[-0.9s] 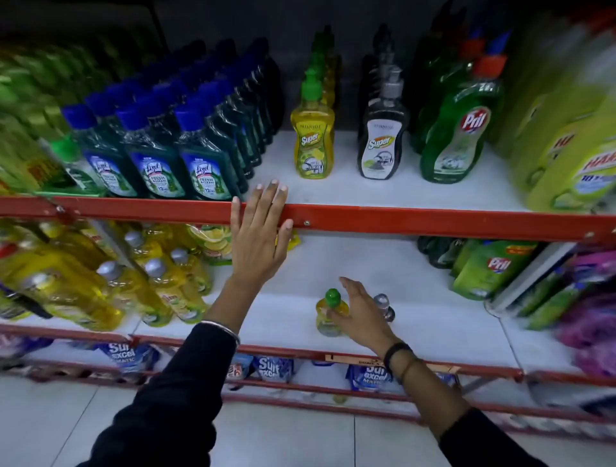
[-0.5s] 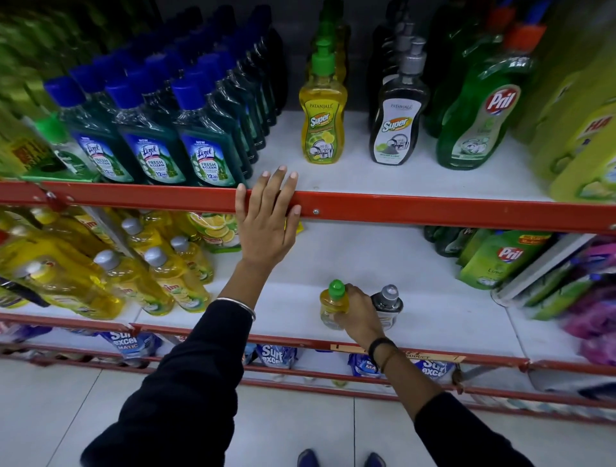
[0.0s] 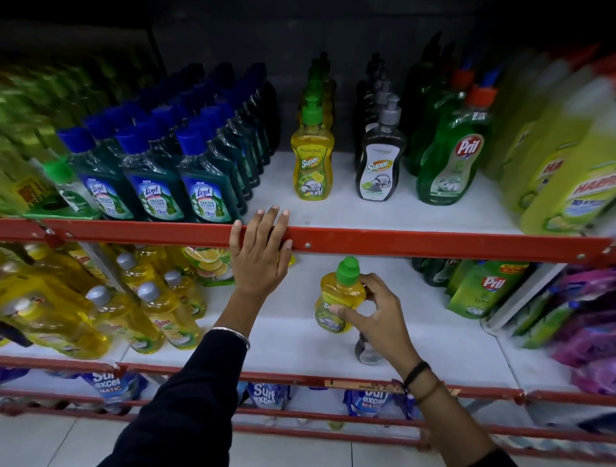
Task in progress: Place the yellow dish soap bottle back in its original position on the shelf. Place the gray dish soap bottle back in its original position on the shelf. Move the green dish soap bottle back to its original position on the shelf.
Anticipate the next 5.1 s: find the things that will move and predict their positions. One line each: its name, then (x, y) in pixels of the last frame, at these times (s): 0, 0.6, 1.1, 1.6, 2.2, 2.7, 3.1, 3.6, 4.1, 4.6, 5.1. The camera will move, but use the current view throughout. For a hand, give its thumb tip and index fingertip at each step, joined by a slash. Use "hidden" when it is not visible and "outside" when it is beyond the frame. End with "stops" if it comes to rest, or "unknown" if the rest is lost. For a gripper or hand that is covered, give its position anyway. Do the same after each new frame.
yellow dish soap bottle with green cap: (340, 299) (327, 167) (310, 177) stops
dark gray dish soap bottle: (367, 350) (367, 350) (367, 350) (367, 350) (384, 338) (432, 222) (403, 168) (388, 180) stops
left hand: (285, 233)/(278, 206) (286, 233)/(279, 207) (286, 232)/(279, 207) (286, 235)/(278, 209) (284, 233)/(275, 208) (285, 234)/(275, 210) (286, 233)/(275, 209) (324, 241)/(319, 211) (372, 203)/(362, 162) (370, 203)/(365, 165) (369, 204)/(368, 164)
right hand: (332, 307)/(342, 282) (319, 167)/(334, 141) (305, 179)/(325, 156) (377, 324)/(387, 301) (380, 353)/(382, 329) (413, 234)/(425, 207) (393, 175)/(407, 156) (394, 188)/(406, 163) outside outside outside

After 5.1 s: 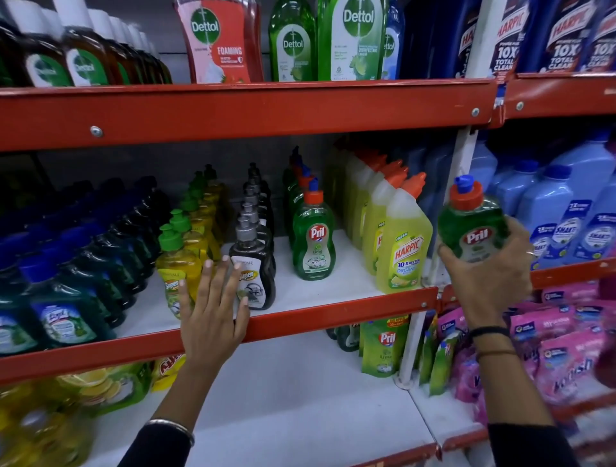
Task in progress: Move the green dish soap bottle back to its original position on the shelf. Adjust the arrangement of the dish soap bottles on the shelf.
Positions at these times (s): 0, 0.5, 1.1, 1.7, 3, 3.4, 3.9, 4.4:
dark gray dish soap bottle: (252, 270) (252, 270) (252, 270) (252, 270) (251, 271) (250, 275) (247, 276) (239, 276)
green Pril dish soap bottle: (473, 234) (333, 240) (324, 252) stops
left hand: (241, 293)/(231, 259) (240, 295)/(230, 262) (246, 297)/(243, 268) (284, 262)/(298, 236) (211, 270)/(225, 243) (203, 275)/(225, 249) (210, 275)/(227, 251) (103, 269)/(146, 250)
right hand: (442, 241)/(505, 221) (298, 254)/(356, 225) (307, 249)/(344, 242) (373, 243)/(338, 249) (286, 264)/(270, 259) (294, 265)/(270, 261) (291, 268)/(270, 260) (189, 288)/(200, 265)

